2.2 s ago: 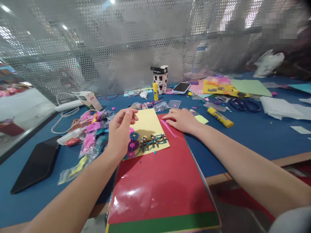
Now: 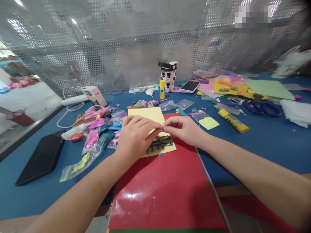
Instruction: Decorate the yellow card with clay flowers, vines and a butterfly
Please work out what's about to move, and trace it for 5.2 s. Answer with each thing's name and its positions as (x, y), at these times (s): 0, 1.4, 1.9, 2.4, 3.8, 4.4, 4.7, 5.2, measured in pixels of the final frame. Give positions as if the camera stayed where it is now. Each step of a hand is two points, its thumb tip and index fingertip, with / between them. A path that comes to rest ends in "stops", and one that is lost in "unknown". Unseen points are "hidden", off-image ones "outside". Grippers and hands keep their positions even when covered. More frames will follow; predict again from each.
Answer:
small pinch of pink clay: (162, 128) (156, 126) stops
left hand: (161, 129)/(161, 129) (154, 126)/(154, 127) (154, 125)/(154, 127) (155, 126)/(155, 128) (154, 124)/(155, 127) stops
right hand: (162, 130)/(162, 131) (165, 141)/(166, 141) (166, 146)/(169, 146) stops

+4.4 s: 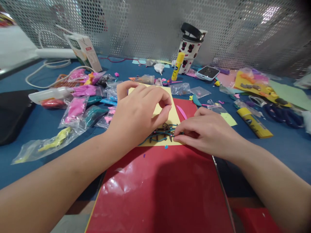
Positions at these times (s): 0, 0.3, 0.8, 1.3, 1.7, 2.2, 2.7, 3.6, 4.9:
small pinch of pink clay: (171, 106) (170, 106) (171, 106) (169, 105) (169, 104) (169, 104) (177, 116) hidden (139, 99)
left hand: (166, 105)/(167, 108) (166, 105)/(166, 108) (166, 104)/(165, 107) (166, 104)/(165, 106) (166, 104)/(164, 106) (165, 103)/(164, 105) (178, 116)/(174, 116) (104, 131)/(110, 128) (134, 100)/(140, 98)
right hand: (175, 136)/(176, 138) (175, 136)/(176, 137) (174, 136)/(175, 138) (183, 130)/(178, 131) (178, 135)/(176, 137) (176, 135)/(175, 136) (179, 117)/(171, 125) (193, 107)/(189, 100) (140, 104)/(139, 103)

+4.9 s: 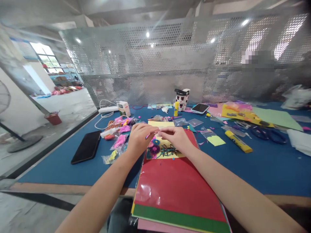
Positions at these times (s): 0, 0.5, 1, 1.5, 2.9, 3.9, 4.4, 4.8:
small pinch of pink clay: (158, 131) (153, 132) hidden hidden (166, 152) (167, 155) (161, 145) (162, 145)
left hand: (156, 132)/(158, 131) (150, 132)/(153, 130) (141, 127)/(142, 125) (138, 131)/(133, 133) (164, 149)/(163, 153) (167, 152)/(166, 155) (159, 144)/(159, 147) (159, 144)/(159, 145)
right hand: (159, 133)/(158, 133) (165, 130)/(163, 132) (176, 139)/(177, 139) (178, 136)/(177, 138) (172, 151)/(168, 154) (170, 154)/(170, 156) (185, 136)/(188, 143) (176, 139)/(174, 140)

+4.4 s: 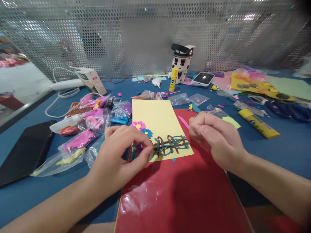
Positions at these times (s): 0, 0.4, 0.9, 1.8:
right hand: (195, 127)/(201, 139) (178, 131)/(174, 133) (179, 133)/(181, 134) (164, 136)/(163, 138)

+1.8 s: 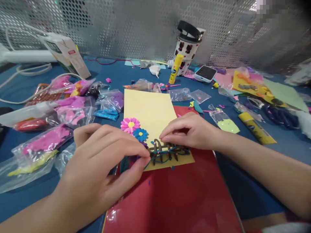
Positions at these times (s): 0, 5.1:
right hand: (163, 141)/(161, 142) (191, 219)/(178, 161)

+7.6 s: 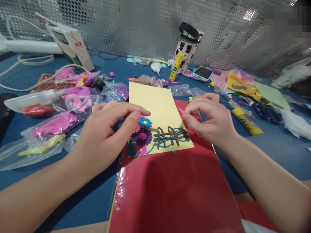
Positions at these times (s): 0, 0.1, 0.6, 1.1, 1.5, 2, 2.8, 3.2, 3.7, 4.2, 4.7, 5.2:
left hand: (138, 112)/(147, 116) (137, 113)/(148, 118) (137, 113)/(145, 118) (137, 113)/(144, 121) (141, 116)/(148, 121) (141, 118)/(149, 123) (141, 119)/(149, 123) (140, 119)/(149, 123) (138, 114)/(146, 120) (134, 113)/(141, 117) stops
right hand: (182, 114)/(184, 122) (179, 116)/(181, 119) (178, 121)/(179, 122) (172, 125)/(171, 127) (167, 131)/(167, 134) (171, 126)/(167, 134) (172, 127)/(168, 135) (173, 127)/(168, 135) (198, 100)/(185, 109) (170, 126)/(163, 132) (170, 124)/(161, 127) (173, 119)/(164, 122)

